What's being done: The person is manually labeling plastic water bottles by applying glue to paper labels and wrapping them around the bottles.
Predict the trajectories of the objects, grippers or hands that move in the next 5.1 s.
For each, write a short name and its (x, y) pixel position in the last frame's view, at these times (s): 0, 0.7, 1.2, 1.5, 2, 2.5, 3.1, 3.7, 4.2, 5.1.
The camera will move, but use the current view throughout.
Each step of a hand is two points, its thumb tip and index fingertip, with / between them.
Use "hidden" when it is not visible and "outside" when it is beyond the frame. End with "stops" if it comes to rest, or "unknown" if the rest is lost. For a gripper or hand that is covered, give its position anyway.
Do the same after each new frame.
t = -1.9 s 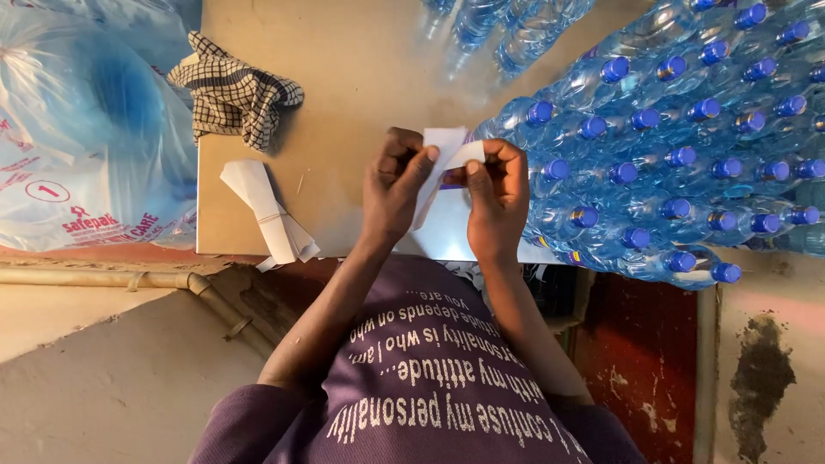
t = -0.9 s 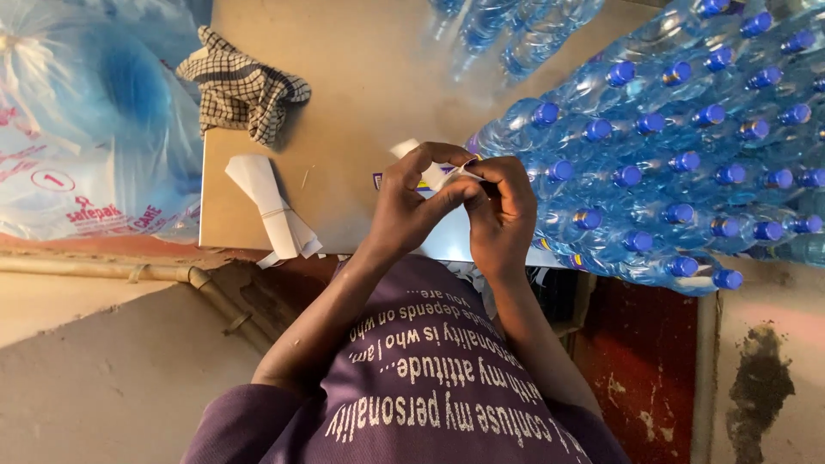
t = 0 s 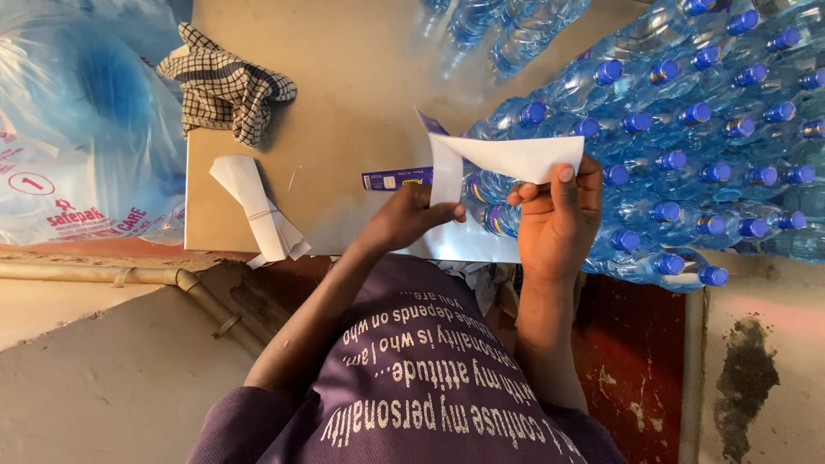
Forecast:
purple bottle label: (503, 153) (630, 243) (496, 195) (461, 176) (491, 196) (416, 210) (367, 170) (356, 163) (358, 166) (358, 176)
clear water bottle with blue cap: hidden hidden hidden hidden outside (431, 63) (373, 124) (373, 124) (373, 124) (358, 143)
white label backing strip: (446, 177) (486, 279) hidden hidden hidden hidden hidden hidden hidden hidden
left hand: (467, 209)/(448, 220) (475, 294)/(468, 280) (475, 196)/(483, 196) (454, 183)/(452, 182) (502, 38)/outside (446, 100)/(412, 74) (352, 158)/(348, 160) (337, 140)/(336, 154) (338, 144)/(338, 158) (344, 179)/(357, 192)
right hand: (574, 167)/(567, 157) (713, 306)/(701, 270) (520, 293)/(508, 266) (522, 216)/(540, 215) (573, 230)/(573, 234) (501, 194)/(497, 202) (409, 158)/(407, 170) (404, 154)/(400, 169) (404, 156)/(402, 171) (381, 145)/(374, 163)

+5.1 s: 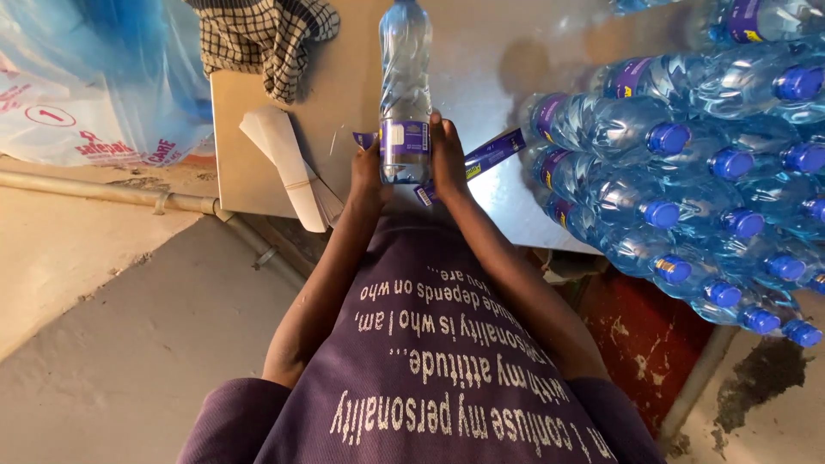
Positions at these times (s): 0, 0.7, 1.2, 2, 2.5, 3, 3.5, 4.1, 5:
purple bottle label: (402, 137) (398, 156) (442, 205) hidden hidden hidden hidden hidden hidden
purple bottle label: (474, 165) (474, 165) (474, 165) (474, 165) (474, 165) (469, 176) (448, 174) (448, 170) (514, 310)
clear water bottle with blue cap: (405, 90) (410, 116) (481, 131) (503, 52) (683, 53) (665, 75) stops
left hand: (385, 134)/(398, 148) (388, 141)/(389, 152) (399, 160)/(402, 138) (510, 89)/(484, 27) (621, 75)/(658, 8) (550, 66)/(538, 55) (462, 153)/(467, 140) (469, 153)/(473, 151) (513, 229)/(511, 221)
right hand: (436, 112)/(423, 123) (395, 76)/(410, 76) (523, 127)/(463, 71) (496, 153)/(552, 92) (482, 191)/(503, 166) (485, 166)/(516, 138) (468, 171)/(503, 166) (498, 174)/(500, 172) (542, 254)/(536, 240)

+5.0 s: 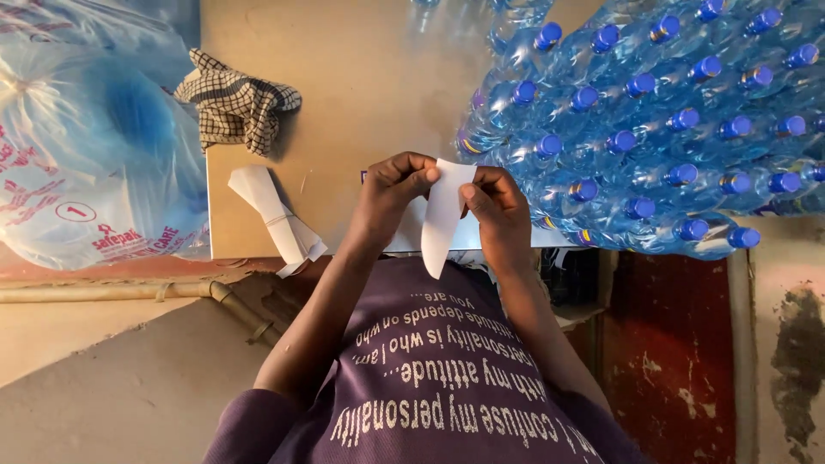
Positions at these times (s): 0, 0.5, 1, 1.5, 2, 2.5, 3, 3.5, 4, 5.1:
purple bottle label: (442, 213) (445, 201) (423, 190) (458, 181) (447, 180) (442, 179) (496, 150) (733, 125) (452, 157) (454, 249)
white label backing strip: (442, 213) (445, 202) (422, 191) (455, 184) (444, 180) (434, 203) (352, 150) (425, 203) (372, 184) (372, 184)
left hand: (438, 172)/(439, 173) (444, 188)/(448, 187) (457, 191)/(449, 180) (439, 179)/(438, 179) (431, 169)/(431, 163) (433, 183)/(425, 177) (266, 145)/(279, 144) (444, 223)/(453, 226) (448, 169)/(458, 169) unknown
right hand: (465, 186)/(462, 183) (459, 195)/(454, 200) (443, 194)/(480, 151) (479, 179)/(495, 153) (470, 206)/(483, 165) (440, 188)/(440, 192) (559, 170)/(567, 170) (696, 237)/(709, 225) (473, 271)/(476, 227) (528, 239)/(541, 236)

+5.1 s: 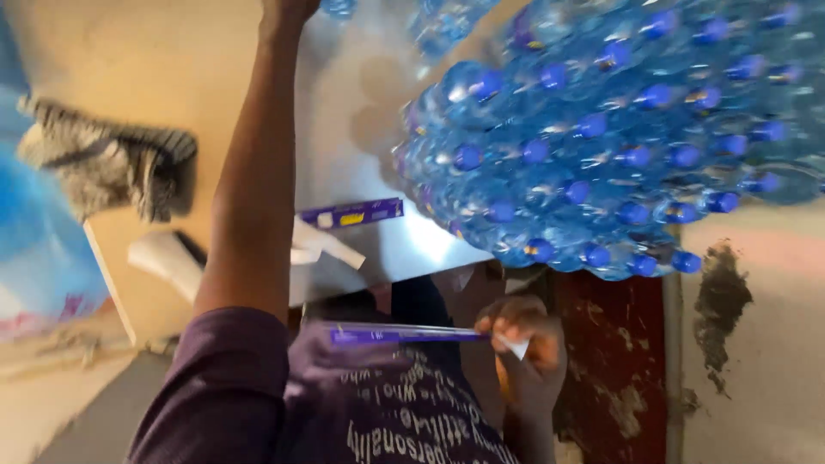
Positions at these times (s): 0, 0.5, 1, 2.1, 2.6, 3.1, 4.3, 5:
purple bottle label: (412, 334) (306, 196) (308, 207) (305, 209) (309, 216) (310, 206) hidden hidden
clear water bottle with blue cap: hidden (308, 151) (314, 146) (299, 151) (291, 171) (290, 165) (359, 136) (379, 114)
right hand: (491, 335)/(504, 336) (355, 181)/(374, 168) (367, 193)/(373, 196) (337, 185)/(338, 182) (322, 182)/(319, 183) (274, 158)/(307, 149) (371, 205)/(393, 162) (385, 211)/(381, 215)

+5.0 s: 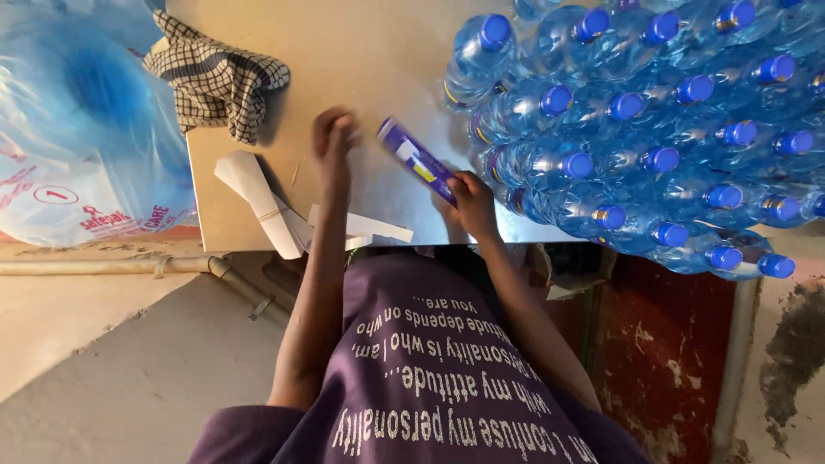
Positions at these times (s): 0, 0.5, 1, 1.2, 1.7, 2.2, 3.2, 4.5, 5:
purple bottle label: (420, 161) (413, 191) (438, 234) (435, 228) (442, 188) (444, 215) (386, 180) (441, 222) (459, 196)
white label backing strip: hidden (411, 192) (437, 236) (434, 231) (438, 191) (441, 220) (384, 184) (426, 233) (375, 195)
left hand: (354, 121)/(354, 110) (394, 156)/(400, 153) (444, 207)/(448, 206) (430, 204)/(433, 198) (437, 201)/(435, 201) (441, 219)/(443, 215) (340, 179)/(351, 172) (447, 221)/(443, 209) (325, 183)/(341, 182)
right hand: (452, 178)/(447, 182) (458, 181)/(442, 167) (455, 195)/(459, 194) (460, 197)/(457, 199) (457, 207)/(465, 181) (464, 213)/(453, 204) (470, 233)/(466, 238) (449, 226)/(446, 218) (504, 206)/(500, 197)

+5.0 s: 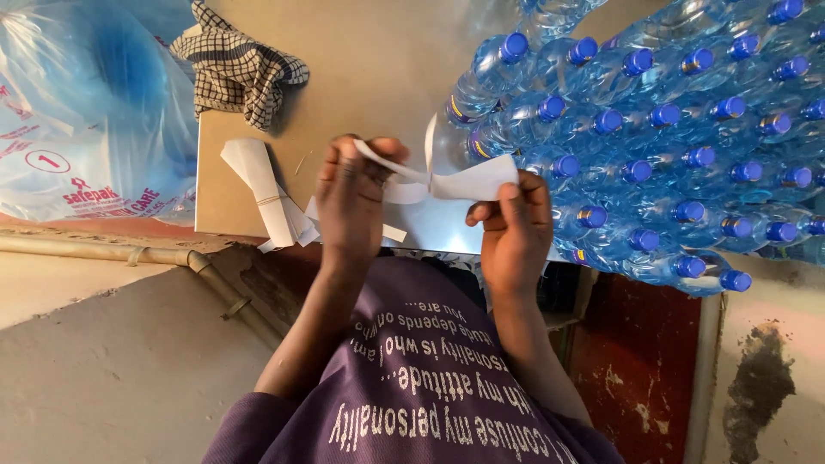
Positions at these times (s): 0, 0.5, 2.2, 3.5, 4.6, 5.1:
purple bottle label: (467, 180) (447, 158) (613, 258) (394, 210) (392, 216) (392, 218)
white label backing strip: (392, 168) (424, 184) hidden hidden hidden hidden
left hand: (348, 149)/(362, 152) (441, 201)/(435, 170) unknown
right hand: (508, 189)/(504, 182) (513, 195)/(512, 190) (655, 347)/(693, 351) (442, 195)/(441, 201) (435, 203)/(434, 214) (436, 207)/(438, 219)

